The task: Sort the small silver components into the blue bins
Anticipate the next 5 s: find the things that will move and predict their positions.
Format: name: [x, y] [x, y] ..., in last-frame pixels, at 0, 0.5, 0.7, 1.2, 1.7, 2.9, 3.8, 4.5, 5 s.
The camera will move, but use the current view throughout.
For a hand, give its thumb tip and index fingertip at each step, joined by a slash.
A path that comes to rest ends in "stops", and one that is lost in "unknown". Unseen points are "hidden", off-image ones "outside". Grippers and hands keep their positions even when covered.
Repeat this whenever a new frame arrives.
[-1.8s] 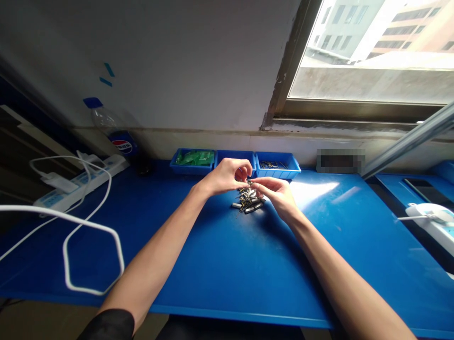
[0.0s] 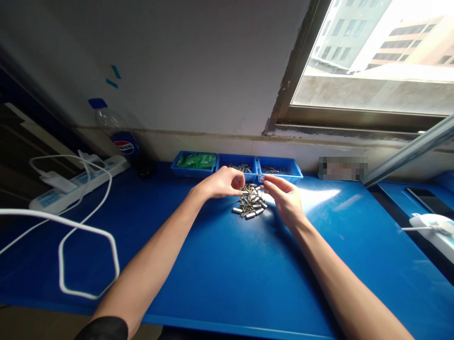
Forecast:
small metal screw: hidden hidden hidden hidden hidden hidden hidden [241, 192] [251, 185]
left hand: [244, 193]/[244, 189] [232, 197]/[239, 196] [231, 199]/[239, 197] [248, 187]/[250, 180] [254, 190]/[253, 182] [243, 189]/[245, 184] [238, 200]/[243, 200] [238, 195]/[236, 196] [250, 184]/[246, 185]
right hand: [264, 184]/[263, 179] [269, 182]/[268, 174] [269, 181]/[268, 175] [264, 185]/[263, 179] [256, 190]/[254, 188] [257, 190]/[255, 183] [269, 181]/[269, 170] [265, 184]/[262, 177] [257, 191]/[254, 184]

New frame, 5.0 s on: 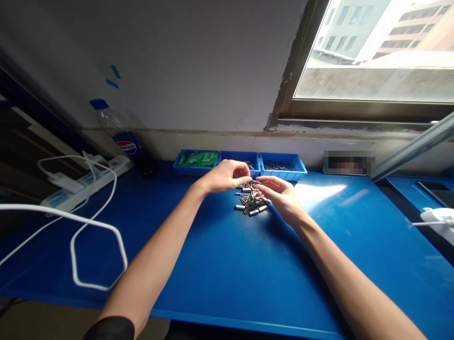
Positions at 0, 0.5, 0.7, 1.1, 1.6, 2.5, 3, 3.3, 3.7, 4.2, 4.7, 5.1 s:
small metal screw: [253, 182] [269, 166] hidden hidden hidden hidden hidden hidden hidden hidden hidden hidden
small metal screw: hidden hidden hidden hidden hidden hidden hidden hidden [243, 192] [255, 183] [263, 181] hidden
left hand: [253, 181]/[248, 182] [241, 194]/[242, 194] [239, 196]/[240, 196] [240, 193]/[240, 194] [248, 184]/[250, 181] [244, 204]/[245, 202] [241, 201]/[240, 200] [239, 200]/[244, 198] [242, 195]/[242, 194] [253, 186]/[254, 182] [249, 190]/[249, 186] [236, 199]/[239, 200]
right hand: [259, 188]/[257, 181] [270, 178]/[271, 168] [270, 179]/[271, 167] [267, 181]/[267, 173] [260, 186]/[259, 178] [277, 176]/[274, 170] [275, 178]/[273, 177] [270, 183]/[266, 180] [269, 182]/[266, 181] [262, 187]/[260, 182] [264, 183]/[265, 180] [267, 182]/[271, 170]

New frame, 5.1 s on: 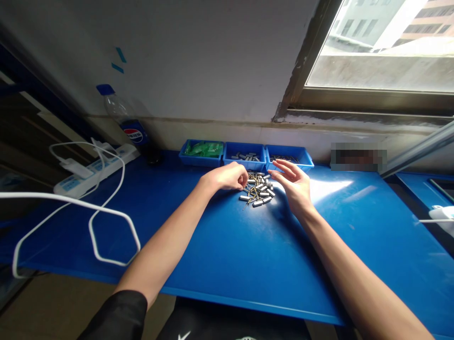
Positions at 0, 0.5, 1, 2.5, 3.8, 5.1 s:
small metal screw: hidden [247, 176] [258, 176] hidden hidden hidden
left hand: [240, 189]/[243, 190] [245, 179]/[245, 180] [259, 180]/[255, 175] [253, 173]/[255, 169] [239, 187]/[241, 190] [247, 189]/[247, 184]
right hand: [273, 173]/[277, 162] [272, 173]/[274, 165] [263, 180]/[261, 176] [269, 174]/[269, 169] [276, 170]/[277, 162] [276, 170]/[279, 160]

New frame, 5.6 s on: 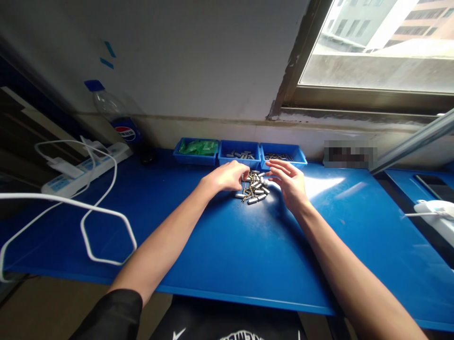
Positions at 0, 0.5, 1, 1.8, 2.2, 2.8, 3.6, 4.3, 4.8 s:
small metal screw: hidden hidden hidden [249, 184] [258, 170] [266, 167] hidden hidden hidden
left hand: [234, 185]/[244, 184] [255, 174]/[257, 171] [253, 177]/[252, 176] [243, 185]/[253, 182] [257, 173]/[257, 169] [252, 181]/[251, 179] [240, 184]/[246, 185] [255, 176]/[254, 171] [239, 190]/[244, 194]
right hand: [270, 168]/[270, 162] [266, 172]/[264, 168] [264, 172]/[264, 170] [268, 168]/[267, 164] [263, 174]/[262, 169] [267, 170]/[267, 166] [271, 169]/[270, 161] [262, 174]/[261, 170] [270, 168]/[270, 160]

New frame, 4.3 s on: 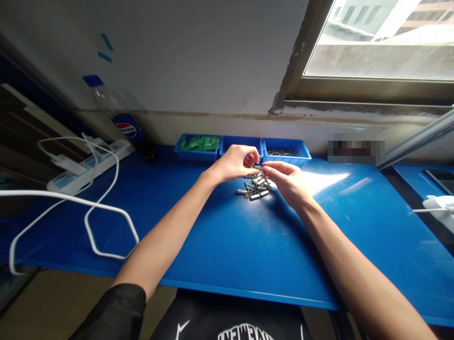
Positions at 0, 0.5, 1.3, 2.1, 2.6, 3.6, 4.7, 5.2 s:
left hand: [257, 171]/[256, 166] [241, 186]/[247, 190] [259, 165]/[255, 165] [254, 180]/[259, 179] [245, 183]/[250, 186] [251, 169]/[247, 172] [240, 181]/[250, 179] [253, 166]/[260, 163]
right hand: [265, 169]/[264, 166] [273, 163]/[273, 155] [266, 170]/[265, 162] [274, 162]/[277, 154] [275, 163]/[274, 158] [264, 170]/[262, 164] [273, 164]/[272, 157] [271, 165]/[270, 161]

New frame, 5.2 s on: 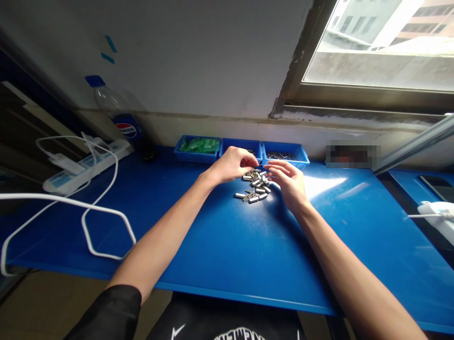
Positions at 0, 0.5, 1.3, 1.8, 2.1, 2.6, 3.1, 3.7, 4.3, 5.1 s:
small silver cylinder: hidden hidden hidden hidden hidden [254, 167] [260, 169] [243, 152] hidden hidden
small silver cylinder: hidden hidden hidden hidden hidden hidden hidden hidden [233, 170] [257, 167]
left hand: [253, 169]/[259, 166] [256, 171]/[261, 163] [236, 175]/[242, 175] [237, 175]/[240, 176] [237, 175]/[240, 174] [253, 172]/[253, 168] [262, 173]/[261, 167] [241, 152]/[244, 153] [230, 173]/[231, 172] [259, 166]/[256, 166]
right hand: [270, 168]/[269, 164] [263, 173]/[261, 169] [272, 167]/[273, 159] [270, 167]/[270, 162] [270, 168]/[269, 163] [264, 171]/[262, 165] [263, 172]/[261, 168] [266, 170]/[264, 163] [267, 170]/[265, 164] [262, 174]/[260, 169]

